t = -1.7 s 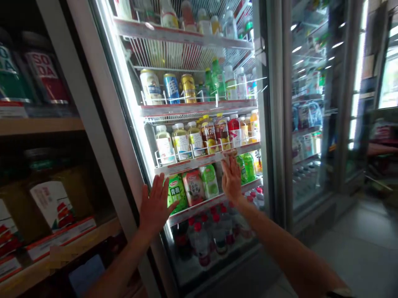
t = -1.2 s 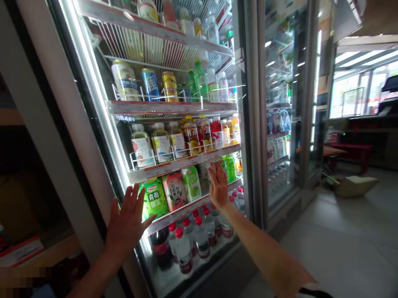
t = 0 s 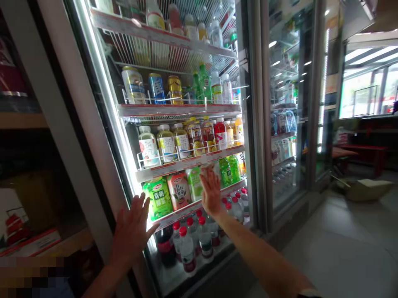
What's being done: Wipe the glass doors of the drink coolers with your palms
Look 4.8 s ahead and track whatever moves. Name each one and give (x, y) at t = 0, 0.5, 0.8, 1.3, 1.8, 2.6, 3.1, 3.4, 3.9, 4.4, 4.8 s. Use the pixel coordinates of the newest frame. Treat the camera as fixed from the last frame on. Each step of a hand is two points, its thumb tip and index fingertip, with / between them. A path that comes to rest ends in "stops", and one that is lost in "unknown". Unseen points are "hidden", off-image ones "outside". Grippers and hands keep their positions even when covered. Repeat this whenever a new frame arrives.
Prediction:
small beige wiping cloth: (207, 171) (240, 167) (174, 200) (221, 177) (234, 169) (237, 159) (229, 149) (190, 157) (170, 155) (188, 135) (187, 130)
left hand: (157, 220)/(149, 200) (160, 220)/(156, 202) (157, 228)/(149, 208) (153, 232)/(148, 214) (161, 222)/(158, 202) (160, 204)/(148, 182) (158, 202)/(147, 180) (154, 199)/(145, 176) (149, 194)/(138, 172) (142, 189)/(130, 168) (139, 191)/(128, 168)
right hand: (205, 190)/(200, 177) (231, 177)/(232, 163) (178, 220)/(168, 211) (215, 195)/(210, 182) (228, 184)/(226, 170) (232, 171)/(227, 159) (226, 163)/(219, 152) (197, 171)/(188, 161) (176, 172)/(166, 163) (188, 155)/(180, 142) (188, 148)/(177, 136)

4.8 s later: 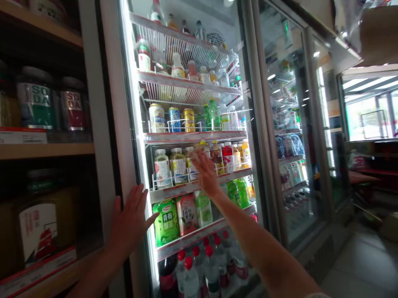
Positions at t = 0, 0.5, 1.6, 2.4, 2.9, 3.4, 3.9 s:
small beige wiping cloth: (199, 154) (201, 148) (202, 139) (227, 137) (210, 128) (206, 122) (194, 115)
left hand: (154, 211)/(146, 188) (162, 195)/(150, 175) (166, 179)/(156, 161) (167, 171)/(154, 153) (165, 172)/(156, 154) (159, 171)/(157, 155) (158, 160)/(150, 143)
right hand: (199, 170)/(191, 159) (202, 166)/(192, 156) (204, 154)/(195, 144) (221, 149)/(217, 136) (203, 142)/(195, 126) (204, 135)/(195, 121) (196, 134)/(185, 122)

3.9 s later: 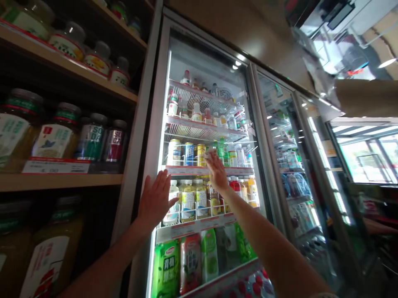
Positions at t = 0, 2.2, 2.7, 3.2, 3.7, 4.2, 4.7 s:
small beige wiping cloth: (211, 154) (231, 138) (191, 140) (181, 122) (206, 117) (216, 123) (228, 139)
right hand: (211, 170)/(202, 159) (233, 151)/(229, 138) (197, 150)/(188, 142) (188, 136)/(177, 127) (207, 133)/(200, 123) (218, 139)/(212, 132) (236, 145)/(228, 140)

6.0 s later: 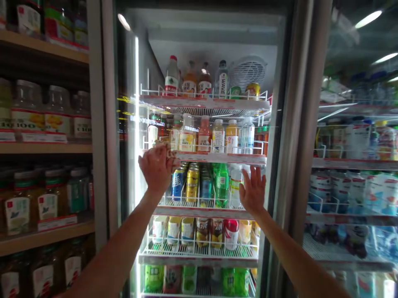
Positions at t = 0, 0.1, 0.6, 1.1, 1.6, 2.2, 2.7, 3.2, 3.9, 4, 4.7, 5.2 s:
small beige wiping cloth: (165, 153) (176, 155) (133, 149) (144, 141) (152, 133) (145, 116) (162, 111) (167, 120) (205, 130) (219, 145) (138, 127) (167, 120)
left hand: (178, 158)/(174, 147) (180, 157)/(178, 147) (151, 155)/(143, 142) (161, 149)/(155, 134) (165, 142)/(160, 127) (161, 123)/(157, 108) (176, 122)/(173, 108) (177, 128)/(171, 115) (206, 145)/(212, 131) (212, 155)/(222, 145) (152, 136)/(146, 123) (177, 133)/(178, 119)

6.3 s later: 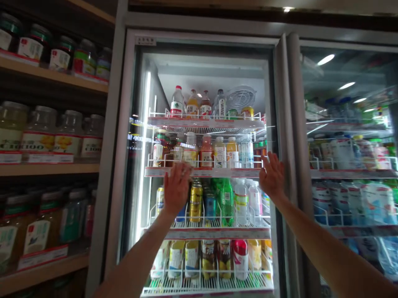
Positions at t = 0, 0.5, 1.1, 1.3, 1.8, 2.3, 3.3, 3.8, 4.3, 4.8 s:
small beige wiping cloth: (183, 170) (189, 176) (204, 196) (143, 176) (148, 178) (160, 152) (210, 126) (257, 155) (246, 189) (222, 177)
left hand: (186, 182)/(190, 169) (188, 188)/(194, 175) (197, 209)/(209, 201) (156, 186)/(154, 173) (159, 193)/(159, 178) (170, 164)/(169, 151) (213, 135)/(218, 124) (254, 166)/(267, 161) (239, 203)/(254, 197) (217, 191)/(229, 182)
right hand: (262, 169)/(261, 157) (257, 175)/(263, 161) (256, 177)/(262, 163) (256, 177)/(262, 163) (257, 177)/(262, 163) (256, 177)/(261, 164) (258, 177)/(265, 163) (294, 188)/(297, 170) (280, 195)/(278, 177) (262, 198)/(255, 182)

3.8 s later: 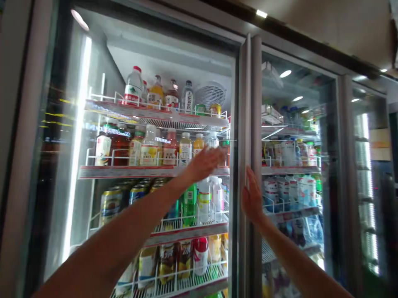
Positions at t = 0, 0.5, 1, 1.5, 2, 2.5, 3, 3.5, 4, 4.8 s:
small beige wiping cloth: (218, 154) (204, 189) (180, 178) (147, 174) (117, 164) (112, 151) (145, 155) (134, 169) (93, 186) (136, 232)
left hand: (213, 166)/(226, 161) (197, 205)/(211, 198) (173, 194)/(186, 183) (144, 191)/(156, 178) (119, 185)/(131, 170) (119, 170)/(127, 155) (148, 171)/(158, 159) (136, 189)/(148, 176) (103, 201)/(111, 184) (124, 244)/(142, 234)
right hand: (246, 187)/(249, 170) (234, 195)/(232, 177) (219, 198)/(213, 182) (208, 198)/(202, 182) (208, 199)/(203, 182) (209, 199)/(203, 182) (212, 203)/(203, 187) (210, 204)/(202, 187) (193, 208)/(182, 192) (192, 217)/(178, 202)

